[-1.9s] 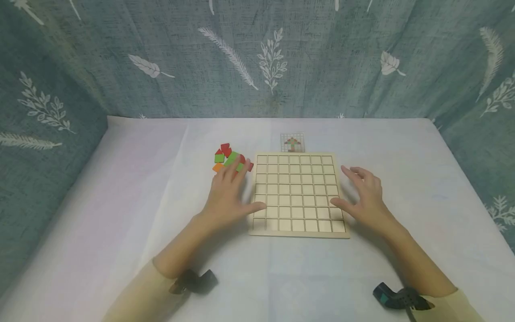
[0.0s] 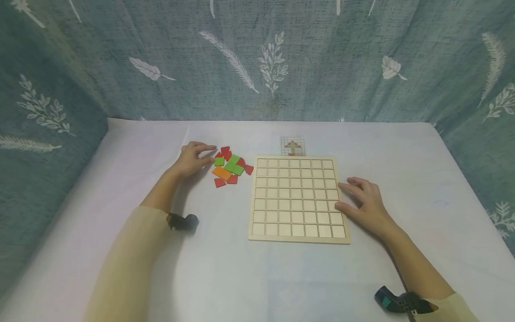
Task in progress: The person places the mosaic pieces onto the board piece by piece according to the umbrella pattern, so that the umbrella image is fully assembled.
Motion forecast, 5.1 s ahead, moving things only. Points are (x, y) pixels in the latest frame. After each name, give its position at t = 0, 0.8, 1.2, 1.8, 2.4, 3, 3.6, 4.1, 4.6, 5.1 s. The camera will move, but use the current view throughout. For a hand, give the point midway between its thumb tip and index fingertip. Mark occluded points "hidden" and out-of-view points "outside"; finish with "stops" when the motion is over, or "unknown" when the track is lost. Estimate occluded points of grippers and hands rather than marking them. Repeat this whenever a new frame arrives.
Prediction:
red triangle mosaic piece: (219, 155) (220, 157) (221, 157) (219, 156) (217, 155) (226, 145) (261, 141) (291, 153) (295, 168) (295, 172)
left hand: (209, 153) (211, 156) (213, 157) (213, 157) (209, 156) (222, 148) (254, 142) (283, 154) (289, 167) (289, 171)

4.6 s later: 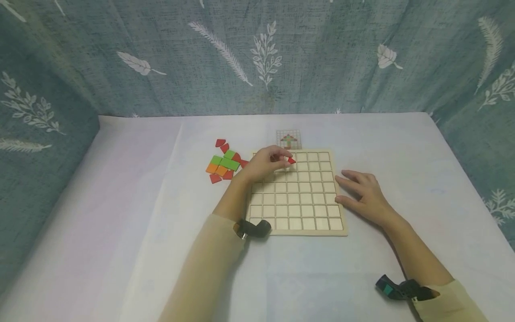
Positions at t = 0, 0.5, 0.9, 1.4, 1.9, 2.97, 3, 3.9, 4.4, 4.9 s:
left hand: (285, 161) (285, 165) (286, 166) (286, 167) (286, 166) (261, 158) (259, 158) (230, 153) (232, 157) (230, 161)

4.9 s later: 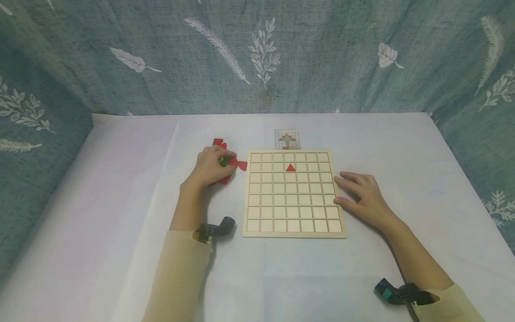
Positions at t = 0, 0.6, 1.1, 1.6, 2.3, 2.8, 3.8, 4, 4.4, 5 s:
red quarter-circle mosaic piece: (233, 161) (233, 160) (243, 160) (257, 157) (292, 172) (301, 176) stops
left hand: (228, 161) (229, 161) (240, 161) (255, 159) (289, 175) (296, 180) (287, 169) (287, 169) (287, 167) (265, 162)

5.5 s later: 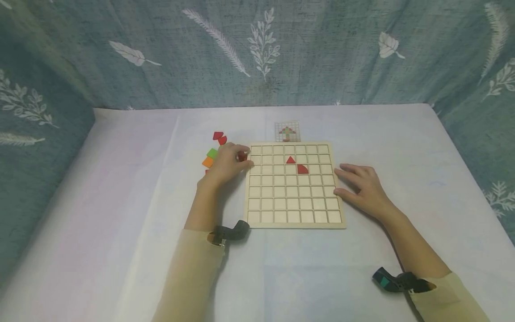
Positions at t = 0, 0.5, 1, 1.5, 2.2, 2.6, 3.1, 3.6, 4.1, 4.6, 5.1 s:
red quarter-circle mosaic piece: (242, 157) (243, 159) (243, 163) (242, 164) (246, 164) (261, 158) (275, 163) (277, 167) stops
left hand: (245, 156) (237, 159) (238, 164) (237, 165) (243, 165) (256, 160) (272, 166) (273, 170) (274, 171) (271, 167) (248, 165)

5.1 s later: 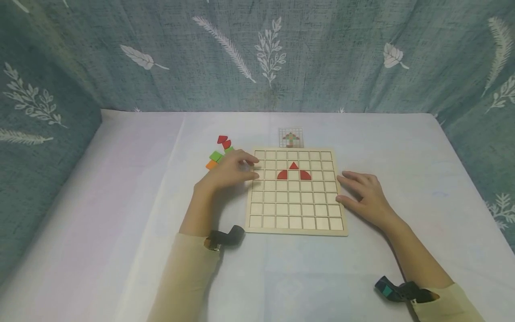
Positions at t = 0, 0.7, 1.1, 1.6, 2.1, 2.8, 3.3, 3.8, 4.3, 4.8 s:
red quarter-circle mosaic piece: (227, 177) (228, 178) (230, 181) (237, 180) (258, 179) (269, 182) stops
left hand: (251, 170) (224, 178) (226, 180) (231, 182) (254, 181) (266, 185) (267, 185) (254, 180) (225, 181) (207, 179)

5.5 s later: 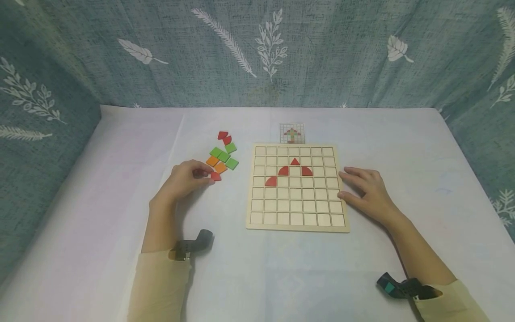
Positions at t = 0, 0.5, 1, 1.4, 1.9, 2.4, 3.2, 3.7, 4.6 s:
red quarter-circle mosaic piece: (216, 176) (220, 176) (233, 171) (255, 168) (284, 169) (316, 179) (320, 182) stops
left hand: (206, 177) (209, 178) (224, 173) (245, 170) (274, 169) (305, 179) (308, 182) (306, 176) (252, 152)

